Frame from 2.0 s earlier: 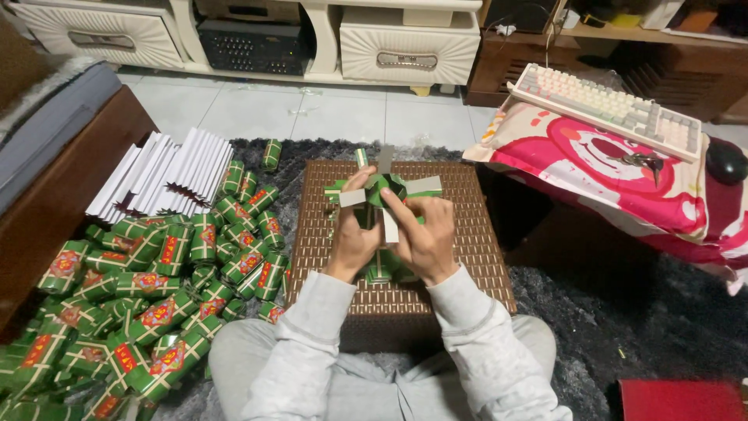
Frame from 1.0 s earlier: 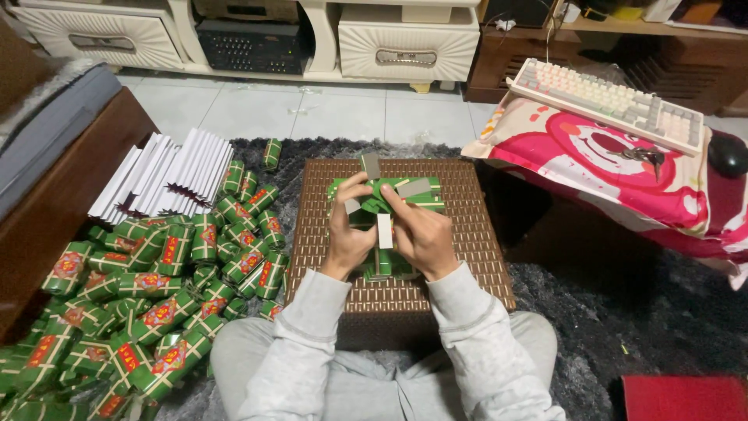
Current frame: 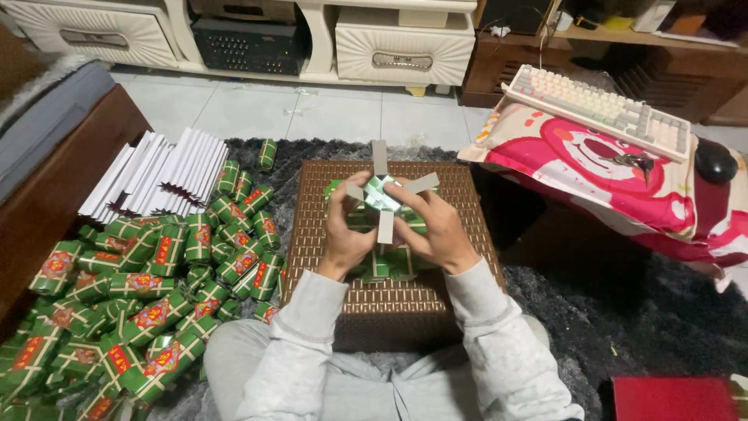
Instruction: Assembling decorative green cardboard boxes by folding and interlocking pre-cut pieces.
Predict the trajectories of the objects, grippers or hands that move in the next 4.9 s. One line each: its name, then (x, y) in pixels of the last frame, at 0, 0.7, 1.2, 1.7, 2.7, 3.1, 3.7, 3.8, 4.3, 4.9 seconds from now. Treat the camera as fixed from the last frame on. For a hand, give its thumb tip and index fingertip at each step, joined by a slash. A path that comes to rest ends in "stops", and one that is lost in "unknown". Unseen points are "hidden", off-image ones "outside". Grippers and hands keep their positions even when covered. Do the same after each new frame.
green cylindrical cardboard box with strap tabs: (382, 199) (414, 201) (395, 184) (396, 197) (396, 200) (399, 195) (391, 200) (392, 199) (398, 198) (392, 197)
left hand: (397, 218)/(361, 180) (394, 220)/(390, 186) (392, 212)/(380, 185) (385, 226)/(381, 199) (391, 213)/(388, 182) (395, 209)/(388, 189) (376, 197)/(377, 173) (383, 198)/(378, 169) (395, 196)/(393, 182) (388, 193)/(392, 178)
right hand: (396, 221)/(392, 190) (410, 196)/(407, 196) (411, 190)/(417, 227) (406, 202)/(413, 205) (412, 195)/(407, 179) (404, 192)/(418, 172) (406, 191)/(406, 180) (409, 193)/(406, 179) (403, 192)/(411, 179) (394, 189)/(401, 183)

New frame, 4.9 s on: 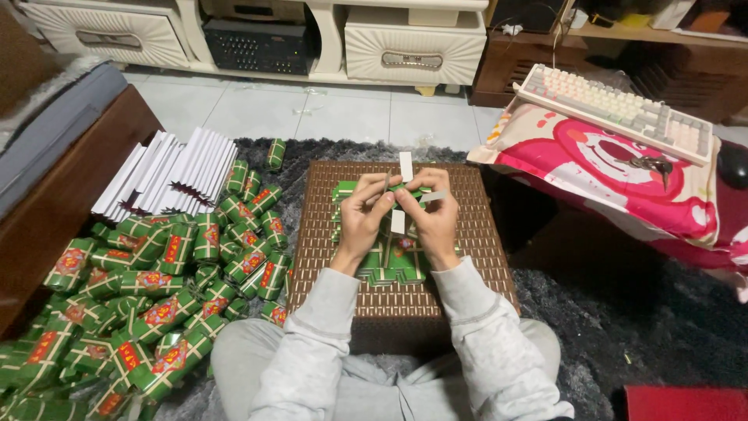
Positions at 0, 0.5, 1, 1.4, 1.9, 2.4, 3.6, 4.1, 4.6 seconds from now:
left hand: (394, 195)/(398, 180) (389, 203)/(396, 186) (393, 211)/(394, 188) (398, 220)/(391, 187) (388, 197)/(390, 174) (390, 197)/(390, 189) (391, 193)/(397, 179) (397, 192)/(394, 189) (389, 193)/(385, 197)
right hand: (400, 191)/(407, 184) (402, 192)/(403, 185) (404, 193)/(401, 188) (416, 190)/(412, 167) (411, 195)/(414, 182) (414, 196)/(413, 187) (410, 196)/(404, 189) (415, 190)/(411, 185) (402, 192)/(404, 192)

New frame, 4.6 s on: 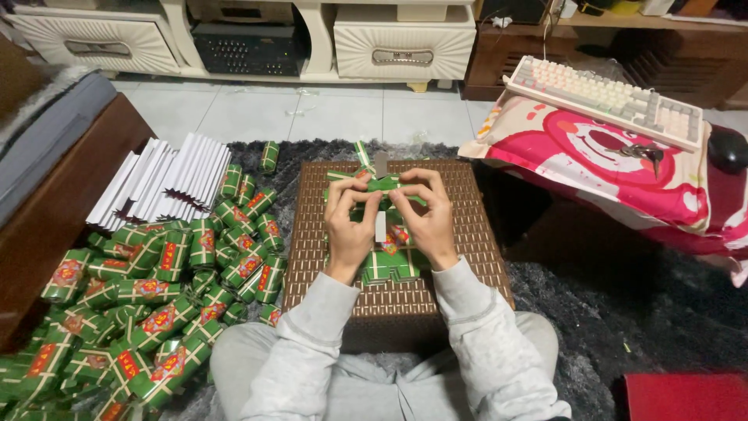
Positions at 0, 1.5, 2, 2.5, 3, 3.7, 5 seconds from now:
green cylindrical cardboard box with strap tabs: (380, 187) (374, 189) (389, 199) (387, 203) (371, 200) (376, 191) (383, 202)
left hand: (380, 193)/(376, 197) (373, 194)/(369, 202) (388, 220)/(380, 184) (396, 222)/(379, 186) (389, 213)/(364, 179) (389, 210)/(358, 190) (378, 202)/(368, 177)
right hand: (393, 191)/(395, 192) (383, 205)/(388, 205) (413, 195)/(410, 196) (390, 212)/(398, 185) (408, 205)/(406, 180) (385, 220)/(392, 181) (397, 192)/(392, 183)

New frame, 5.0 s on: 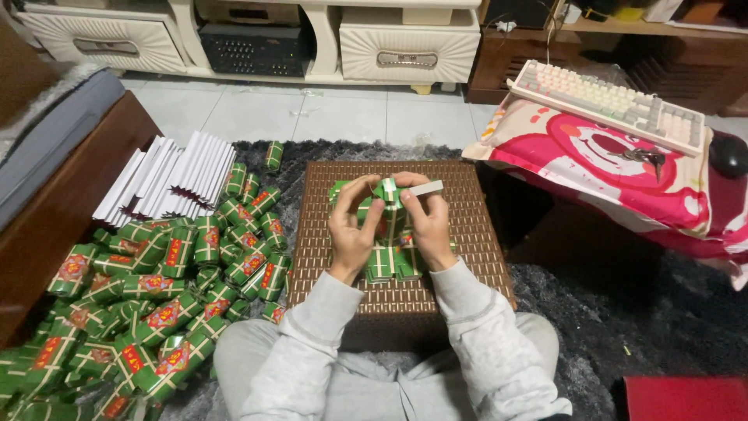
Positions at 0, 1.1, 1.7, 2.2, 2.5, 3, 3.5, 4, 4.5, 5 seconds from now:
green cylindrical cardboard box with strap tabs: (388, 201) (392, 203) (395, 204) (392, 204) (393, 195) (393, 190) (386, 187) stops
left hand: (383, 201)/(374, 176) (393, 193)/(390, 163) (391, 194)/(384, 190) (387, 193)/(386, 186) (389, 191)/(394, 182) (396, 198)/(393, 200) (395, 202)/(391, 206) (391, 202)/(389, 208) stops
right hand: (402, 191)/(397, 182) (406, 195)/(409, 186) (411, 193)/(410, 180) (408, 199)/(401, 192) (409, 196)/(403, 188) (415, 190)/(409, 187) (408, 190)/(410, 187) (405, 196)/(405, 203) (405, 197)/(406, 203) (399, 203)/(398, 208)

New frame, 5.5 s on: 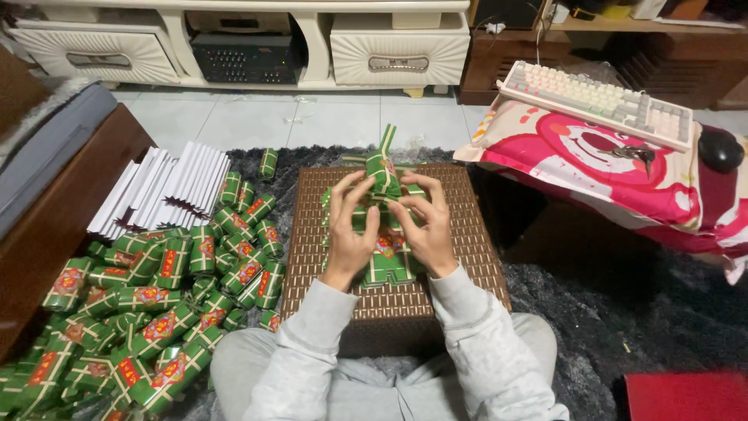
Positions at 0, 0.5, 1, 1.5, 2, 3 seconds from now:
green cylindrical cardboard box with strap tabs: (382, 178) (377, 175) (386, 169) (404, 184) (377, 200) (379, 202)
left hand: (373, 206)/(373, 179) (382, 211)/(387, 199) (362, 198)/(352, 186) (379, 214)/(350, 167) (388, 231)/(365, 203) (393, 232)/(369, 192)
right hand: (390, 204)/(392, 205) (394, 205)/(393, 205) (421, 184)/(387, 201) (402, 202)/(415, 175) (383, 220)/(388, 198) (390, 218)/(397, 187)

